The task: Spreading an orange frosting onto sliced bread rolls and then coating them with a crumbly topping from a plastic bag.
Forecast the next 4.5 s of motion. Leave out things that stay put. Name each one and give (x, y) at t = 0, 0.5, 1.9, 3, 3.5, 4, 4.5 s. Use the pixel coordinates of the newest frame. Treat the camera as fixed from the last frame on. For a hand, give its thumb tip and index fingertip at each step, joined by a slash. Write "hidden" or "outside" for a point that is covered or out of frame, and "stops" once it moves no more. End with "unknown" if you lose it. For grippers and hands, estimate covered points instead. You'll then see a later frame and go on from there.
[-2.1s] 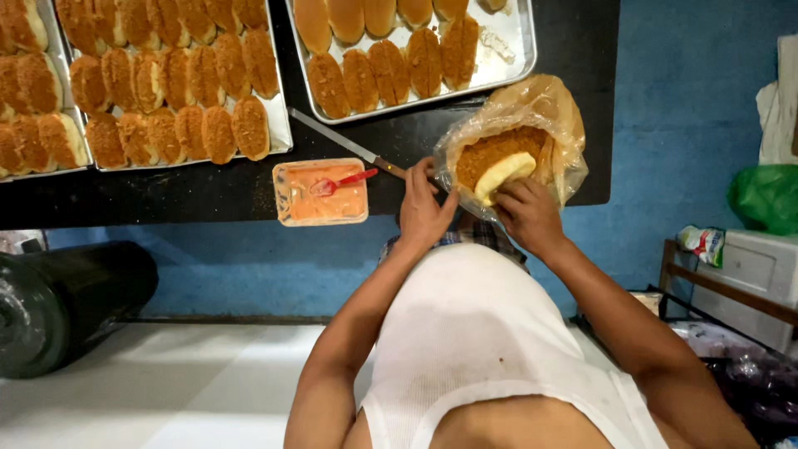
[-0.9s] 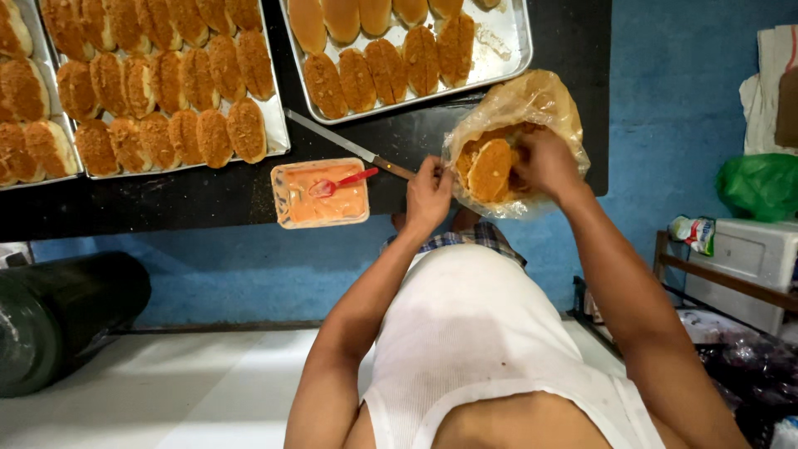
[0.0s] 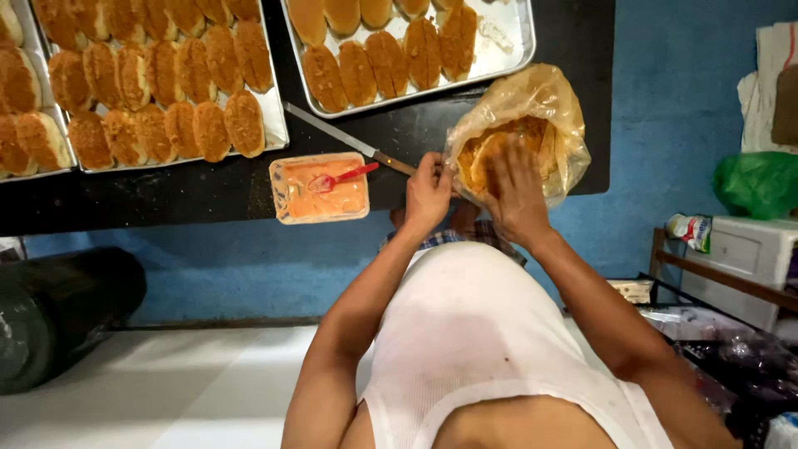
sliced bread roll: (489, 162) (487, 156) (496, 27) stops
sliced bread roll: (307, 17) (307, 17) (307, 17) (294, 10) (208, 73) (261, 207) (262, 252)
left hand: (450, 165)/(448, 163) (449, 164)/(447, 162) (422, 189)/(418, 182) (287, 246)/(292, 230) (195, 199)/(185, 177) (251, 210)/(247, 193) (248, 255)/(247, 246)
right hand: (476, 192)/(487, 148) (487, 188)/(475, 166) outside outside (230, 83)/(227, 51) (301, 176)/(298, 147) (342, 186)/(338, 166)

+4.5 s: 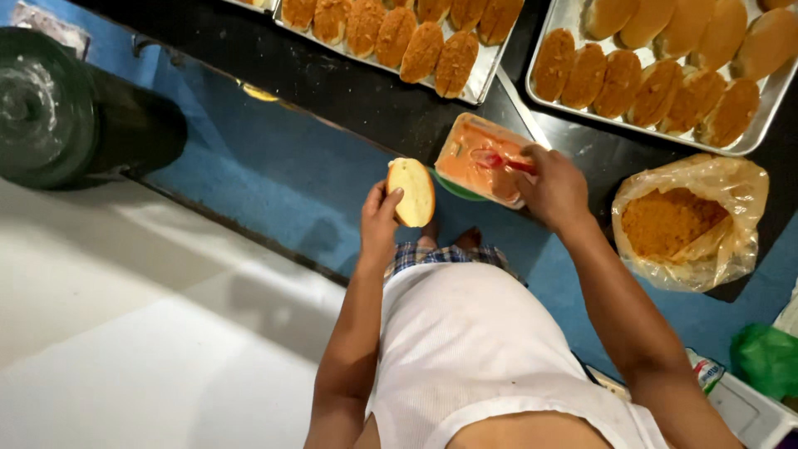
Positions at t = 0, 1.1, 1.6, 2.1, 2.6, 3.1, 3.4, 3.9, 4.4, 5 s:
sliced bread roll: (410, 192) (429, 187) (431, 158) (438, 154) (450, 159) (408, 145) (338, 166) (376, 181) (429, 160) (435, 167)
red plastic spoon: (504, 161) (511, 173) (473, 188) (476, 167) (492, 143) (498, 177) (487, 166) (486, 182) (457, 152) (473, 138)
left hand: (401, 188)/(396, 179) (423, 183)/(415, 172) (422, 155)/(412, 147) (433, 150)/(420, 134) (443, 155)/(429, 136) (381, 149)/(377, 134) (296, 171)/(339, 142) (349, 185)/(368, 169) (402, 159)/(424, 153) (412, 165)/(427, 143)
right hand: (519, 174)/(528, 155) (538, 181)/(529, 177) (502, 212)/(500, 197) (508, 180)/(501, 171) (520, 159)/(514, 149) (525, 190)/(516, 180) (511, 172)/(507, 166) (506, 186)/(499, 185) (490, 176)/(483, 161) (501, 157)/(490, 143)

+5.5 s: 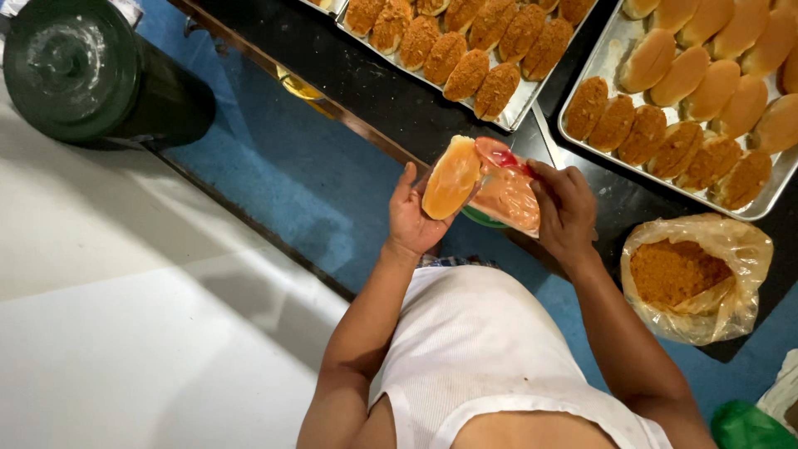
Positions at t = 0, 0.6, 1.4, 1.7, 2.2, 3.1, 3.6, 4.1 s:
sliced bread roll: (451, 177) (454, 182) (446, 172) (446, 168) (440, 161) (431, 166) (436, 163) (442, 162)
red plastic spoon: (515, 165) (501, 149) (451, 199) (460, 193) (474, 184) (445, 206) (462, 201) (479, 178)
left hand: (410, 162)/(449, 153) (404, 163)/(452, 159) (375, 163)/(443, 143) (371, 163)/(443, 143) (367, 158)/(436, 137) (360, 165)/(425, 145) (360, 166)/(428, 140) (362, 162)/(435, 139)
right hand: (534, 184)/(530, 167) (527, 175)/(519, 161) (490, 211)/(474, 197) (498, 204)/(482, 195) (508, 206)/(494, 189) (485, 213)/(470, 203) (497, 214)/(490, 200) (513, 183)/(508, 168)

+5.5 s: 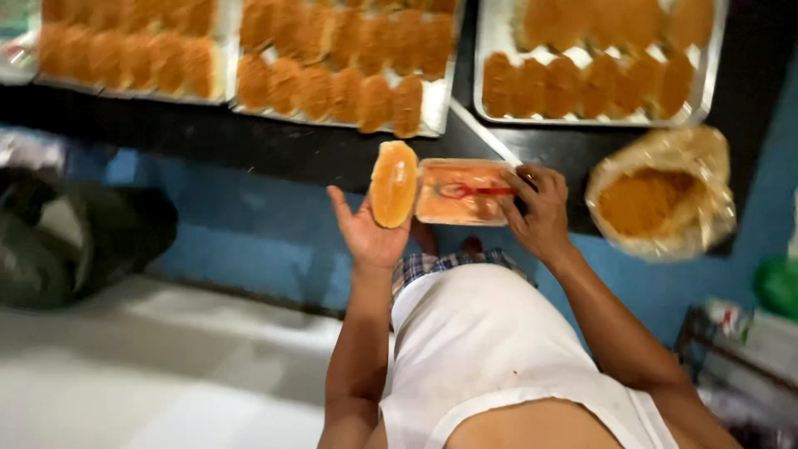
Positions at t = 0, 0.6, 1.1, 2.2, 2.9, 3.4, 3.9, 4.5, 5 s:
sliced bread roll: (394, 183) (520, 168) (585, 204) (675, 199) (641, 199) (628, 189) (635, 189) (629, 200) (626, 205)
left hand: (330, 187)/(389, 168) (460, 148)/(521, 149) (527, 188)/(582, 181) (686, 231)/(673, 187) (593, 222)/(581, 228) (601, 227)/(591, 232) stops
right hand: (503, 197)/(505, 175) (614, 218)/(641, 187) (605, 196)/(610, 171) (684, 235)/(692, 224) (626, 227)/(629, 224) (609, 205)/(615, 191) (637, 200)/(635, 194) (642, 201)/(648, 186) (633, 216)/(626, 198)

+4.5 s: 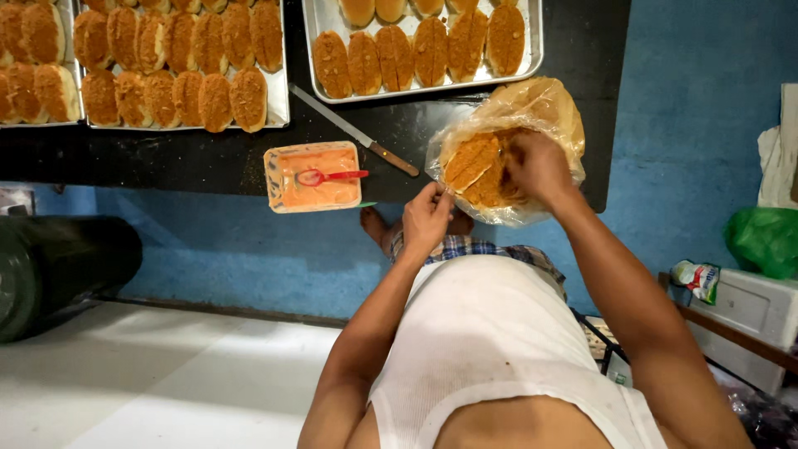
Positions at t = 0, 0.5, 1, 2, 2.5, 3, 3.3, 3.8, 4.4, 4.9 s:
sliced bread roll: (473, 163) (465, 169) (483, 161) (451, 136) outside outside stops
sliced bread roll: (357, 9) (357, 9) (357, 9) (357, 9) (357, 9) (357, 9) outside outside (306, 205) (307, 236)
red plastic spoon: (332, 176) (332, 176) (332, 176) (332, 176) (332, 176) (332, 176) (332, 176) (332, 176) (332, 176) (308, 176)
left hand: (450, 195)/(452, 195) (446, 195)/(448, 196) (443, 197)/(444, 199) (419, 215)/(419, 209) (324, 227)/(334, 219) (283, 225)/(293, 213) (264, 229)/(274, 217) (267, 229)/(273, 218) (275, 219)/(269, 209) (273, 247)/(270, 235)
right hand: (505, 164)/(510, 147) (471, 179)/(460, 162) (504, 159)/(501, 144) (461, 115)/(464, 111) outside (303, 26)/outside (305, 2)/outside outside (285, 193)/(288, 168) (328, 171)/(321, 166)

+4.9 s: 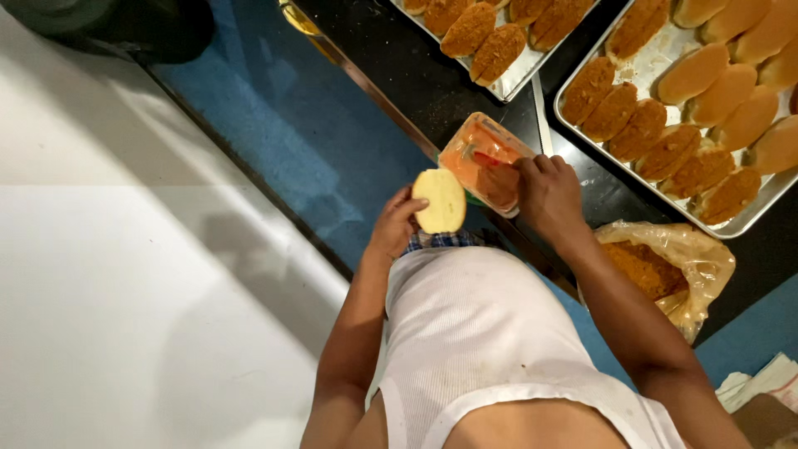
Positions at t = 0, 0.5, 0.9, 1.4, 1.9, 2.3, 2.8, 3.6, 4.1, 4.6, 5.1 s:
sliced bread roll: (439, 201) (448, 191) (446, 171) (442, 152) (435, 148) (396, 151) (372, 169) (408, 149) (429, 167) (423, 167) (399, 174)
red plastic spoon: (495, 162) (491, 163) (497, 162) (500, 158) (476, 191) (491, 156) (476, 161) (446, 185) (462, 132) (471, 141) (482, 153)
left hand: (428, 198)/(426, 182) (437, 194)/(439, 175) (436, 172)/(432, 163) (430, 153)/(425, 143) (417, 146)/(417, 140) (338, 145)/(386, 136) (336, 164)/(371, 135) (384, 140)/(408, 127) (406, 162)/(423, 151) (397, 154)/(424, 126) (374, 164)/(395, 152)
right hand: (519, 175)/(516, 166) (511, 172)/(507, 167) (527, 173)/(519, 164) (535, 181)/(529, 170) (516, 199)/(508, 192) (519, 172)/(513, 163) (496, 171)/(490, 167) (478, 200)/(469, 184) (492, 148)/(488, 139) (502, 163)/(493, 153) (504, 164)/(502, 160)

